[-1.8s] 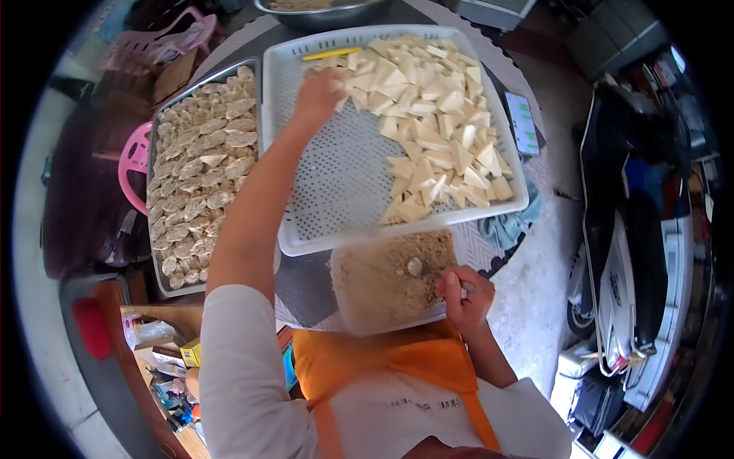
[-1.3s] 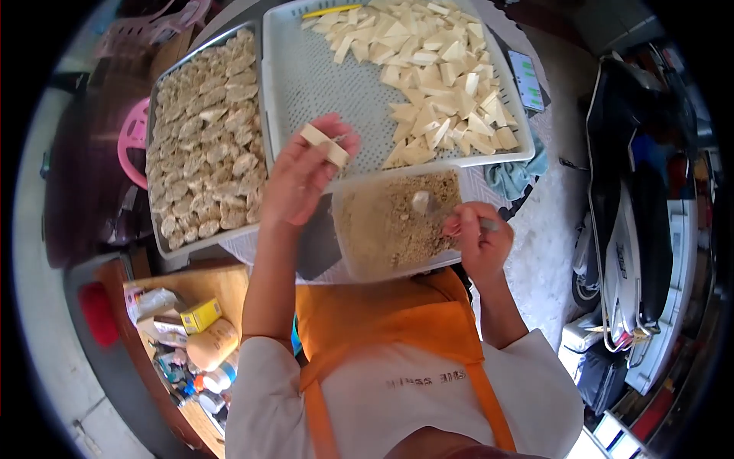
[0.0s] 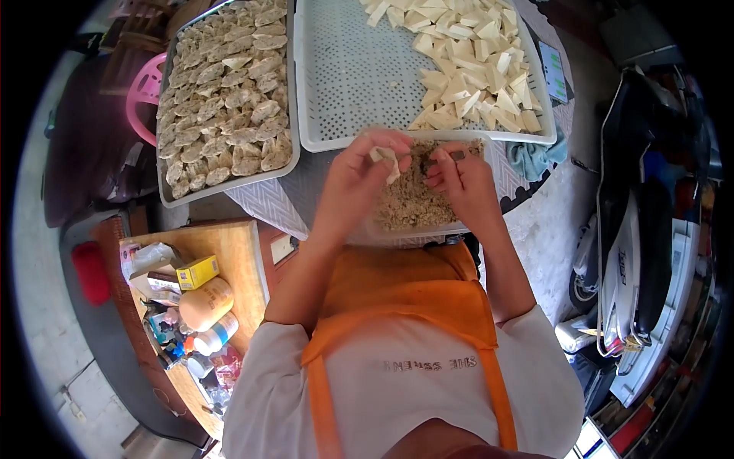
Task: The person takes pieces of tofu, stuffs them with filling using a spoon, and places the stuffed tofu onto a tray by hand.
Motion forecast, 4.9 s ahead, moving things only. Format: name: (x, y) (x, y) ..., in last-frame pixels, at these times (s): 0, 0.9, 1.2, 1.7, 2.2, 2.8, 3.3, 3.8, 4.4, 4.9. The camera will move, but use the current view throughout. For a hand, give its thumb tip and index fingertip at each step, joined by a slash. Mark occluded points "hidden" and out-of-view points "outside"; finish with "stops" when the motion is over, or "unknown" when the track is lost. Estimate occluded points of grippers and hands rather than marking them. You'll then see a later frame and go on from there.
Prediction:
metal spoon: (442, 161) (459, 180) (463, 187) (450, 178) (455, 180) (446, 188) (451, 178) (471, 174) (471, 178) (492, 171)
triangular tofu piece: (385, 163) (431, 169) (417, 168) (404, 165) (418, 167) (404, 171) (400, 171) hidden hidden (411, 174)
left hand: (388, 169)/(406, 147) (425, 174)/(440, 154) (419, 166)/(435, 153) (409, 150)/(421, 153) (425, 167)/(433, 167) (379, 135)/(415, 150) (368, 134)/(412, 152) (412, 153)/(411, 186) (403, 151)/(411, 180) (404, 141)/(431, 160)
right hand: (446, 154)/(440, 161) (442, 179)/(442, 177) (499, 198)/(498, 196) (464, 166)/(451, 177) (494, 170)/(479, 175) (455, 185)/(449, 182) (472, 170)/(460, 169) (486, 168)/(478, 168) (483, 171)/(474, 172) (517, 171)/(506, 168)

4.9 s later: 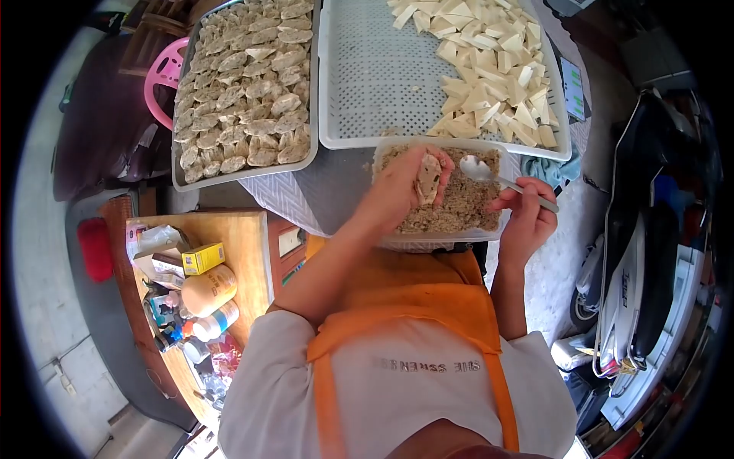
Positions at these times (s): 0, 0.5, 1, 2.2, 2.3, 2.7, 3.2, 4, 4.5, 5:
metal spoon: (507, 184) (477, 187) (514, 190) (506, 191) (501, 191) (491, 195) (489, 196) (477, 191) stops
triangular tofu piece: (428, 179) (424, 182) (428, 184) (425, 182) (423, 190) (409, 195) (426, 185) hidden hidden hidden
left hand: (423, 146)/(449, 167) (406, 141)/(443, 160) (433, 157)/(446, 182) (433, 152)/(448, 158) (431, 157)/(445, 169) (416, 148)/(419, 180) (433, 152)/(447, 174) (232, 33)/(234, 40) (193, 55)/(185, 58) (214, 12)/(214, 15)
right hand: (531, 185)/(520, 181) (494, 186)/(483, 180) (539, 192)/(528, 188) (527, 190)/(517, 188) (522, 189)/(512, 187) (511, 192)/(502, 188) (502, 192)/(493, 190) (488, 184)/(482, 185) (491, 186)/(484, 188) (491, 190)/(485, 191)

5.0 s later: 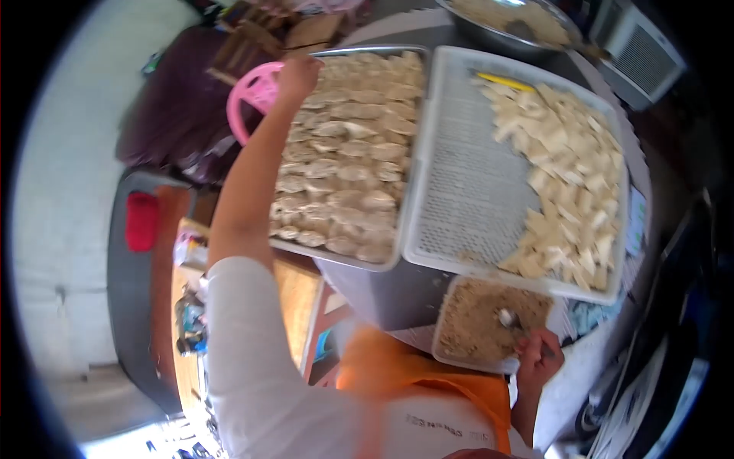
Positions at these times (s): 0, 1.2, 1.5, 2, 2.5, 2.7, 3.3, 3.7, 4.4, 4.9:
metal spoon: (524, 332) (542, 348) (513, 372) (502, 365) (518, 331) (539, 343) (529, 382) (541, 353) (517, 336) (542, 345)
triangular tofu piece: hidden (489, 280) (490, 310) (492, 332) (474, 313) (489, 317) (487, 321) (485, 323) (481, 324) (488, 325)
left hand: (320, 64)/(320, 65) (491, 279)/(506, 258) (491, 313)/(512, 291) (494, 332)/(517, 323) (479, 317)/(497, 303) (488, 323)/(511, 308) (503, 321)/(511, 312) (496, 315)/(505, 310) (476, 296)/(501, 308) (488, 308)/(485, 326)
right hand: (536, 337)/(531, 335) (551, 356)/(547, 349) (517, 383)/(518, 378) (508, 371)/(511, 365) (533, 329)/(522, 326) (561, 343)/(551, 339) (534, 376)/(533, 378) (560, 357)/(551, 353) (537, 337)/(525, 335) (561, 349)/(552, 347)

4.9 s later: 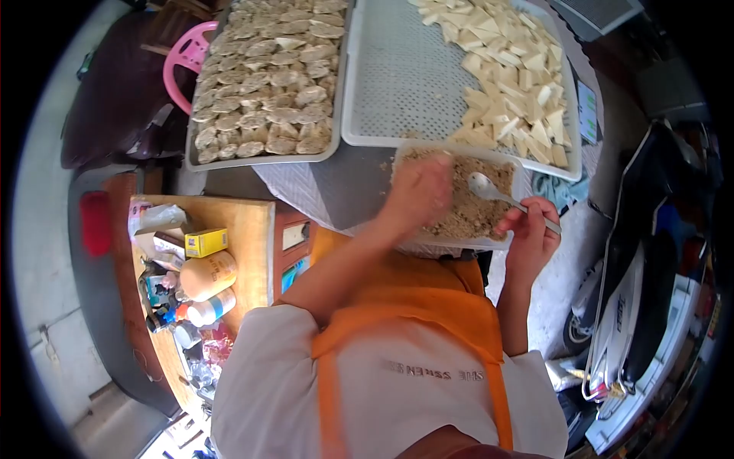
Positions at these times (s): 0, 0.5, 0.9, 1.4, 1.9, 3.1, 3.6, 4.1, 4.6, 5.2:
metal spoon: (513, 203) (504, 205) (501, 207) (499, 209) (522, 207) (492, 197) (504, 197) (510, 193) (530, 197) (510, 194)
triangular tofu piece: (445, 180) (452, 177) (459, 181) (469, 187) (451, 171) hidden (422, 176) (459, 167) (444, 173) (440, 179)
left hand: (441, 169)/(444, 194) (460, 165)/(469, 188) (454, 161)/(450, 198) (473, 160)/(481, 163) (463, 182)/(465, 168) (439, 147)/(441, 175) (427, 129)/(423, 165) (468, 164)/(480, 151) (457, 156)/(462, 167) (447, 161)/(446, 188)
right hand: (535, 205)/(525, 204) (518, 205)/(509, 202) (513, 206)/(505, 203) (511, 204)/(501, 204) (541, 206)/(531, 205) (504, 196)/(497, 193) (517, 195)/(509, 194) (526, 187)/(515, 188) (551, 195)/(540, 195) (525, 191)/(517, 190)

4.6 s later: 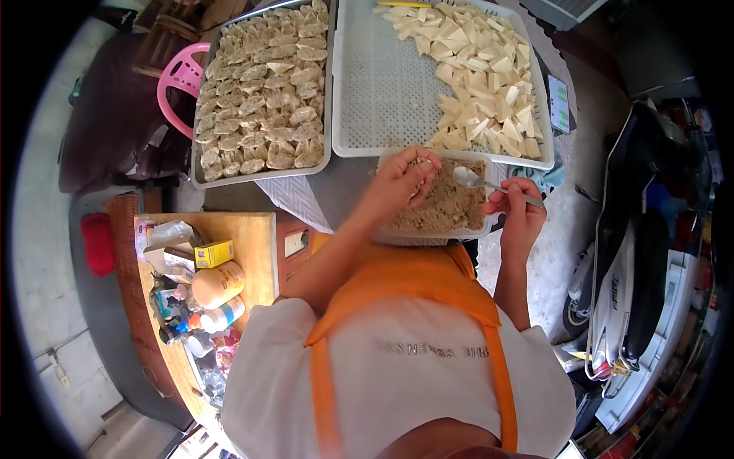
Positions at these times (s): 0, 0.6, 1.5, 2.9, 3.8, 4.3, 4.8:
metal spoon: (497, 188) (480, 188) (471, 190) (467, 191) (485, 187) (487, 190) (478, 190)
triangular tofu piece: (420, 176) (416, 181) (411, 189) (413, 178) (436, 171) (412, 176) (414, 173)
left hand: (429, 160)/(434, 169) (423, 165)/(423, 188) (410, 159)/(421, 173) (418, 146)/(424, 166) (433, 167)/(440, 153) (417, 147)/(424, 169) (398, 137)/(428, 167)
right hand: (515, 184)/(506, 185) (492, 183)/(485, 183) (481, 187)/(475, 187) (478, 188)/(471, 187) (501, 182)/(491, 182) (503, 186)/(495, 186) (489, 185)/(482, 185)

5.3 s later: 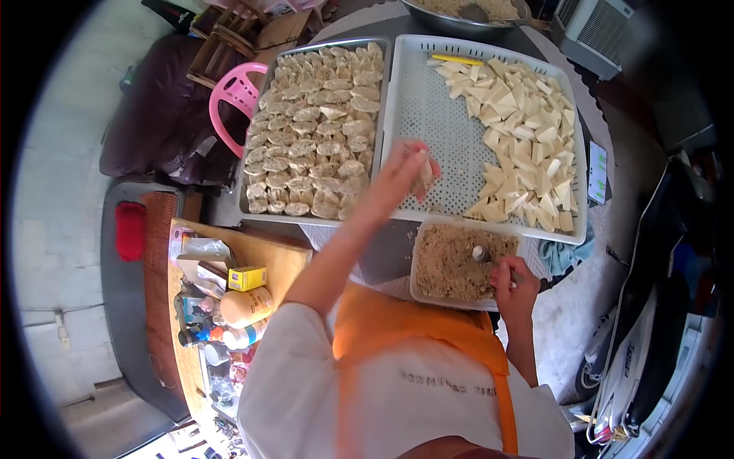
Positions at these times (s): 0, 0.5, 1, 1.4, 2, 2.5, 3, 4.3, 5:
metal spoon: (495, 265) (497, 264) (495, 263) (494, 264) (482, 268) (469, 274) (469, 257) (523, 272) (498, 260)
triangular tofu piece: (425, 172) (367, 55) hidden hidden hidden hidden hidden hidden hidden
triangular tofu piece: hidden hidden hidden (453, 99) (448, 225) (465, 251) (440, 238) (456, 255) (454, 254)
left hand: (424, 171)/(424, 162) (372, 62)/(370, 60) (458, 88)/(461, 80) (451, 107)/(449, 95) (452, 230)/(462, 205) (461, 248)/(482, 232) (442, 239)/(457, 224) (464, 245)/(474, 251) (448, 224)/(470, 241)
right hand: (504, 264)/(500, 264) (502, 265)/(501, 264) (501, 267)/(500, 265) (504, 264)/(501, 264) (489, 278)/(486, 274) (473, 284)/(473, 277) (476, 251)/(470, 254) (540, 265)/(528, 269) (514, 259)/(501, 260)

